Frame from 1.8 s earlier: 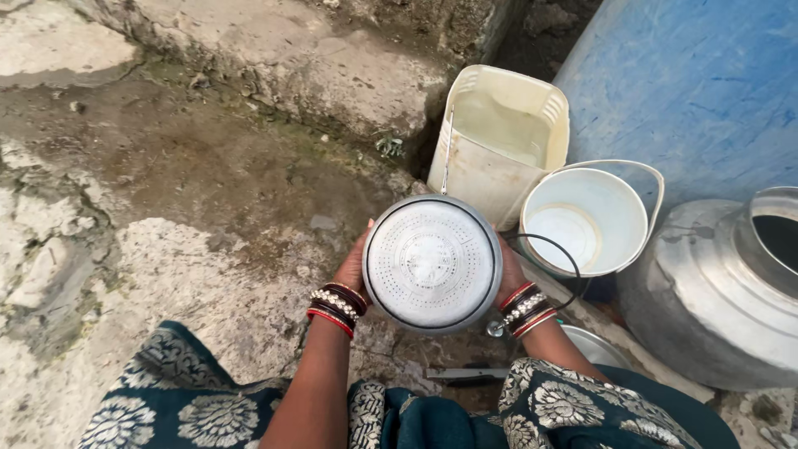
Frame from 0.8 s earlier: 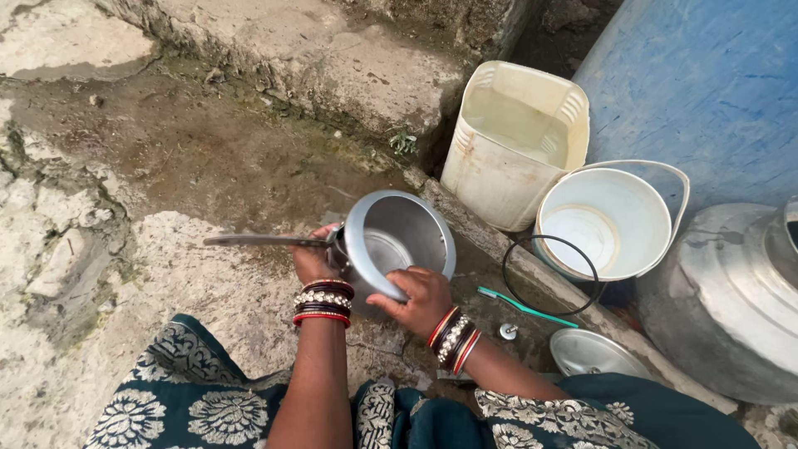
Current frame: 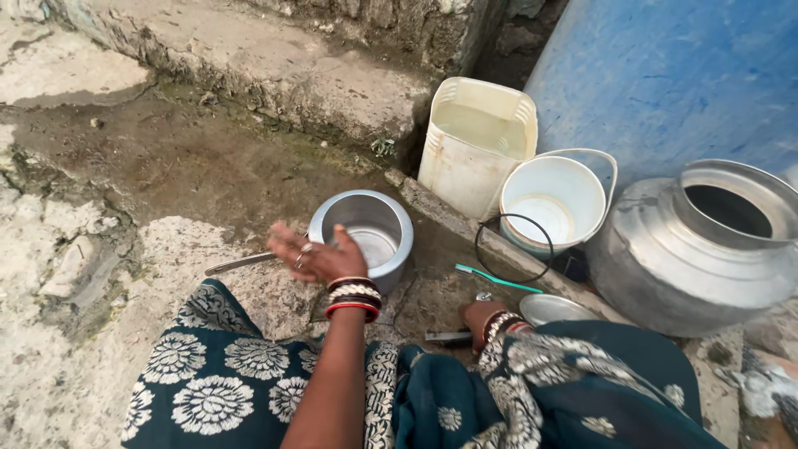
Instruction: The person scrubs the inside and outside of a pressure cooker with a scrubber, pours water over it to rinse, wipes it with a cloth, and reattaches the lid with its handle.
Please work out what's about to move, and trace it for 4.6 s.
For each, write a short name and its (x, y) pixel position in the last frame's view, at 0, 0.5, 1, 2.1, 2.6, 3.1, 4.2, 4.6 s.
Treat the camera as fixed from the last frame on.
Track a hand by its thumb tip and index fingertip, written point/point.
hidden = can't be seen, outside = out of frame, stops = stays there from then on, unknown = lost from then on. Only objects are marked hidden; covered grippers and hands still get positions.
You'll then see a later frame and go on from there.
pressure cooker lid with black handle: (555, 312) (542, 223) (461, 276) (450, 210) (468, 238) (461, 255) (440, 224) (439, 223)
small metal pressure cooker whistle weight: (484, 298) (484, 298) (484, 298) (484, 298) (484, 298) (484, 298) (480, 219) (473, 223)
left hand: (334, 227)/(272, 229) (428, 231)/(428, 217) (465, 218)/(453, 184) (438, 176)/(442, 174) (464, 205)/(457, 194) (452, 239)/(445, 230) (436, 217)/(421, 195) (427, 217)/(409, 201)
right hand: (470, 350)/(466, 324) (524, 255)/(529, 230) (465, 243)/(445, 234) (477, 107)/(463, 120) (477, 209)/(470, 197) (496, 291)/(496, 282) (481, 233)/(476, 212) (481, 237)/(476, 215)

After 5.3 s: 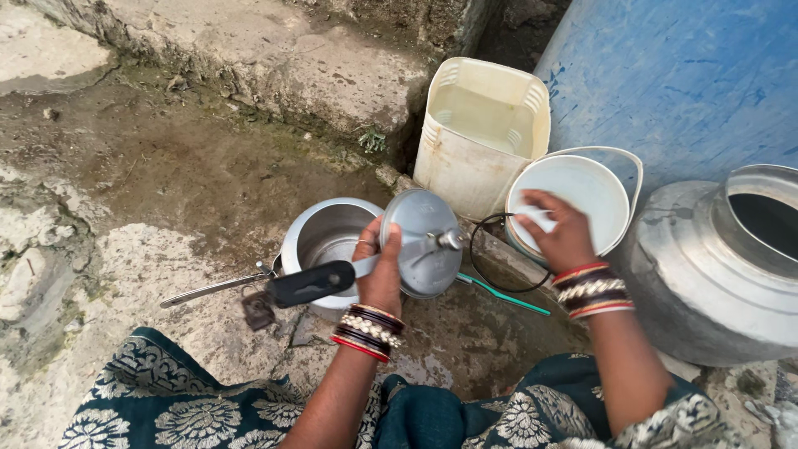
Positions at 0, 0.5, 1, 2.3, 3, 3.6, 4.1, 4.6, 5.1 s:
pressure cooker lid with black handle: (421, 243) (417, 232) (412, 213) (408, 208) (269, 156) (387, 179) (462, 239) (466, 233) (455, 233)
black rubber gasket ring: (509, 252) (513, 246) (541, 66) (512, 282) (491, 260) (447, 254) (467, 243) (469, 239) (453, 239)
small metal pressure cooker whistle weight: (449, 241) (437, 208) (423, 187) (440, 196) (279, 128) (411, 199) (488, 281) (491, 280) (473, 280)
left hand: (394, 228)/(391, 218) (358, 223)/(365, 213) (346, 218)/(354, 204) (427, 266)/(425, 206) (254, 196)/(233, 181) (349, 221)/(347, 203) (397, 243)/(423, 238) (414, 227)/(429, 210) (415, 221)/(420, 206)
right hand: (512, 226)/(518, 202) (540, 231)/(545, 222) (573, 77)/(580, 77) (475, 225)/(468, 224) (493, 225)/(487, 222) (491, 223)/(498, 215) (506, 200)/(511, 187) (501, 202)/(504, 190) (496, 203)/(490, 187)

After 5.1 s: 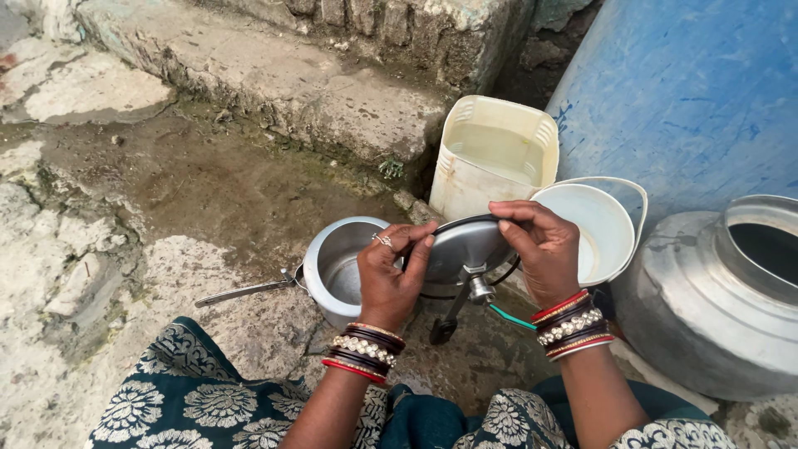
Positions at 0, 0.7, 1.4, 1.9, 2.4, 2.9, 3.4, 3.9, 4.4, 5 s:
pressure cooker lid with black handle: (465, 249) (447, 245) (441, 237) (438, 233) (439, 237) (436, 237) (459, 261) (510, 127) (476, 165) (506, 121)
black rubber gasket ring: (464, 254) (447, 245) (441, 235) (438, 231) (439, 234) (436, 234) (456, 262) (508, 129) (475, 166) (512, 113)
small metal pressure cooker whistle weight: (480, 291) (458, 285) (456, 272) (450, 267) (447, 273) (452, 271) (483, 236) (533, 107) (526, 105) (517, 101)
left hand: (429, 238)/(434, 225) (387, 252)/(400, 228) (394, 264)/(391, 237) (397, 262)/(392, 238) (411, 275)/(387, 242) (411, 279)/(383, 243) (364, 264)/(358, 250) (408, 261)/(397, 246) (436, 305)/(418, 261) (428, 269)/(408, 240)
right hand: (503, 225)/(498, 210) (504, 224)/(494, 208) (486, 247)/(483, 234) (468, 256)/(469, 242) (444, 276)/(443, 262) (437, 292)/(435, 283) (496, 285)/(502, 276) (534, 147)/(532, 132) (500, 189)/(489, 177) (528, 174)/(532, 143)

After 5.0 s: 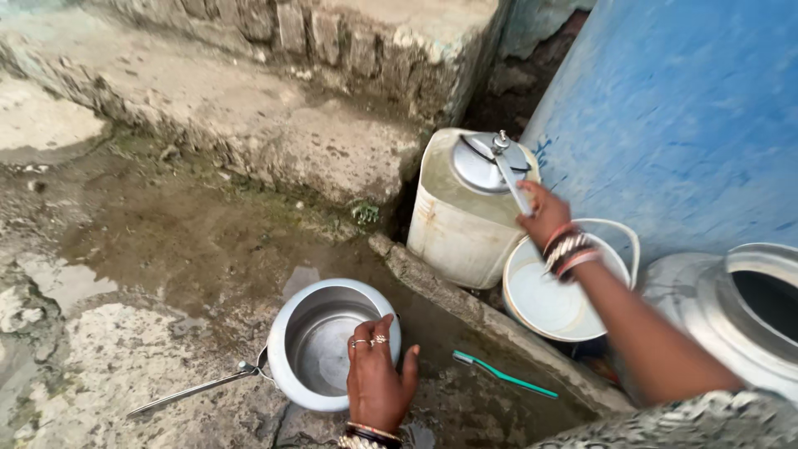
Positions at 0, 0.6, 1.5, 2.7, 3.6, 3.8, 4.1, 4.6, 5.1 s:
pressure cooker lid with black handle: (490, 162) (417, 205) (421, 317) (455, 413) (466, 359) (504, 379) (494, 405) (482, 401) (482, 402)
black rubber gasket ring: (496, 153) (456, 195) (420, 338) (456, 388) (464, 344) (501, 365) (490, 380) (479, 397) (480, 404)
small metal pressure cooker whistle weight: (501, 141) (435, 257) (433, 385) outside outside outside (508, 423) (497, 403) (494, 410)
left hand: (412, 350)/(388, 315) (406, 308)/(376, 261) (353, 327)/(351, 306) (411, 361)/(425, 347) (414, 401)/(381, 338) (447, 396)/(426, 323) (466, 411)/(445, 349) (352, 332)/(358, 323) (305, 326)/(279, 333)
right hand: (517, 220)/(520, 186) (415, 314)/(419, 303) (439, 413)/(438, 397) (509, 360)/(490, 339) (500, 380)/(506, 344) (543, 384)/(553, 334) (524, 365)/(520, 355) (497, 359)/(500, 348) (501, 195)/(496, 194)

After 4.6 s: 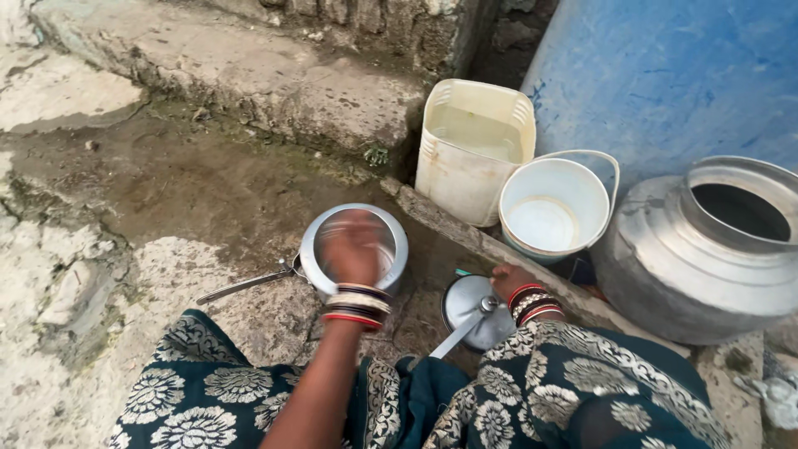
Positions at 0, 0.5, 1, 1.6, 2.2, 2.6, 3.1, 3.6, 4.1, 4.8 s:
aluminium pressure cooker pot: (354, 253) (357, 265) (389, 229) (396, 229) (397, 213) (361, 219) (379, 247) (379, 236) (376, 236) (353, 233)
left hand: (368, 240)/(372, 234) (329, 244)/(307, 253) (385, 196)/(352, 177) (399, 185)/(362, 167) (385, 173)/(358, 175) (303, 212)/(325, 231) (316, 209)/(327, 209) (285, 244)/(320, 249) (287, 236)/(317, 255) (295, 221)/(319, 242)
right hand: (491, 278)/(493, 270) (490, 133)/(486, 133) (467, 143)/(462, 154) (468, 141)/(466, 149) (378, 214)/(375, 221) (323, 233)/(339, 229) (350, 186)/(367, 206) (480, 203)/(478, 219) (472, 132)/(473, 146) (356, 210)/(355, 194)

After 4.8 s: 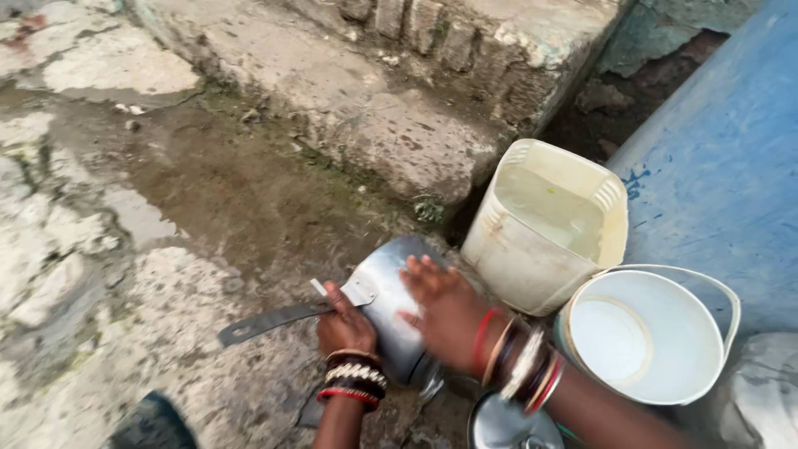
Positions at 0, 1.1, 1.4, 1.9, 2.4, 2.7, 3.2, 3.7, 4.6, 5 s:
aluminium pressure cooker pot: (397, 306) (359, 243) (373, 237) (350, 234) (425, 325) (450, 332) (470, 328) (440, 322) stops
pressure cooker lid with black handle: (511, 427) (526, 431) (532, 432) (568, 286) (549, 309) (557, 306) (534, 298) (498, 316) (414, 270) (422, 299)
black rubber gasket ring: hidden (525, 432) (530, 434) (563, 286) (545, 310) (552, 307) (530, 298) (495, 321) (413, 275) (422, 302)
small metal pressure cooker whistle weight: hidden (542, 432) (550, 432) (628, 316) (600, 333) (613, 329) (595, 316) (528, 319) (417, 258) (427, 296)
left hand: (332, 284)/(353, 308) (306, 336)/(347, 317) (306, 325)/(349, 316) (272, 323)/(321, 307) (338, 312)/(361, 302) (407, 319)/(419, 285) (464, 397)/(461, 352) (423, 373)/(427, 376) (443, 370)/(461, 359) (473, 402)/(450, 356)
right hand: (410, 297)/(412, 269) outside outside (573, 406)/(559, 382) (568, 411)/(551, 395) (577, 411)/(559, 396) (560, 411)/(555, 392) (511, 431)/(518, 397) (451, 368)/(455, 328) (601, 217)/(593, 214)

